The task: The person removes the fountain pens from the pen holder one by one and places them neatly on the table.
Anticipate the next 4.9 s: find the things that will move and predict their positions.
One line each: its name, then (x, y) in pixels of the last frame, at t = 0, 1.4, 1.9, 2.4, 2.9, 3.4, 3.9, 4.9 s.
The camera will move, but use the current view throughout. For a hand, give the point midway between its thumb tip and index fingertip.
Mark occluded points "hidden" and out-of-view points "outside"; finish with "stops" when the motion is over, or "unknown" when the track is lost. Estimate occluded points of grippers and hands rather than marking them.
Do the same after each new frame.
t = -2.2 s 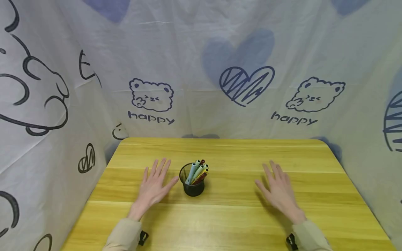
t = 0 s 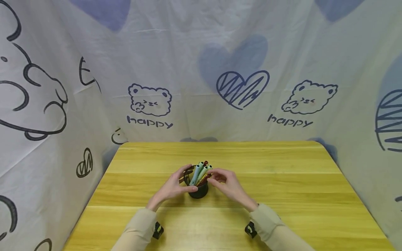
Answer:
dark red fountain pen: (202, 181) (203, 181) (207, 179) (216, 175) (228, 176) (230, 180) (232, 184) (232, 188)
right hand: (205, 174) (207, 170) (212, 169) (226, 163) (238, 161) (233, 168) (232, 170) (227, 174)

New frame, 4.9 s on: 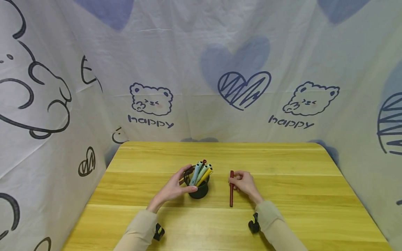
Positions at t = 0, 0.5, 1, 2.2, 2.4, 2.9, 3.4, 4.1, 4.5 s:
dark red fountain pen: (232, 189) (230, 190) (230, 191) (230, 191) (229, 192) (230, 197) stops
right hand: (228, 175) (228, 175) (227, 175) (227, 175) (227, 175) (224, 172) (213, 169) (208, 171) (208, 170)

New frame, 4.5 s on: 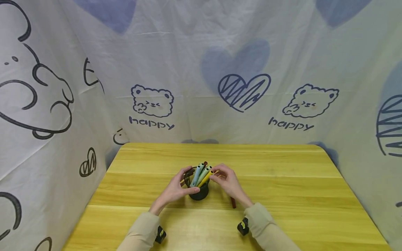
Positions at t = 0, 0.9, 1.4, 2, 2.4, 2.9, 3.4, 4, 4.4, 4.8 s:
yellow fountain pen: (205, 179) (208, 176) (215, 173) (223, 170) (234, 172) (241, 176) (244, 180) (245, 187) (244, 189) (241, 189)
right hand: (208, 171) (212, 165) (221, 161) (228, 160) (235, 162) (242, 163) (242, 168) (242, 174) (239, 177) (237, 179)

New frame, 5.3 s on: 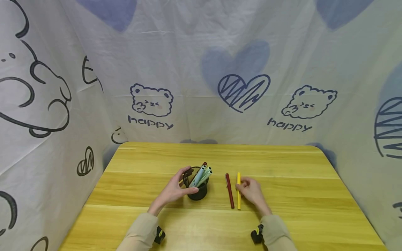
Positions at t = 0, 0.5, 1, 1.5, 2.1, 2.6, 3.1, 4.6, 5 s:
right hand: (235, 180) (234, 181) (234, 181) (233, 180) (233, 180) (233, 179) (233, 178) (206, 173) (206, 173)

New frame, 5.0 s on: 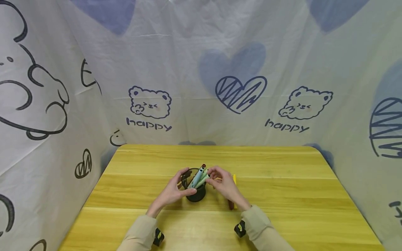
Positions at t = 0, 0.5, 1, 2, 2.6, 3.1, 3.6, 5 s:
pale mint green fountain pen: (202, 181) (202, 181) (202, 181) (209, 178) (216, 177) (226, 176) (236, 180) (243, 190)
right hand: (204, 174) (204, 174) (204, 172) (215, 166) (218, 167) (225, 166) (233, 168) (238, 180)

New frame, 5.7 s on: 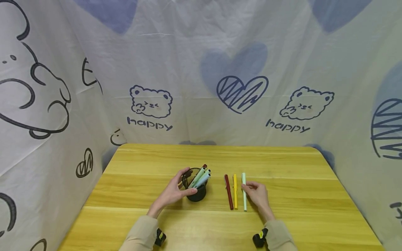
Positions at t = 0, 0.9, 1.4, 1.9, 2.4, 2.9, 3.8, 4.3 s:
pale mint green fountain pen: (244, 192) (243, 192) (243, 193) (243, 193) (243, 193) (243, 193) (244, 183) (244, 183)
right hand: (240, 182) (239, 184) (239, 183) (239, 183) (239, 183) (239, 181) (216, 176) (208, 174)

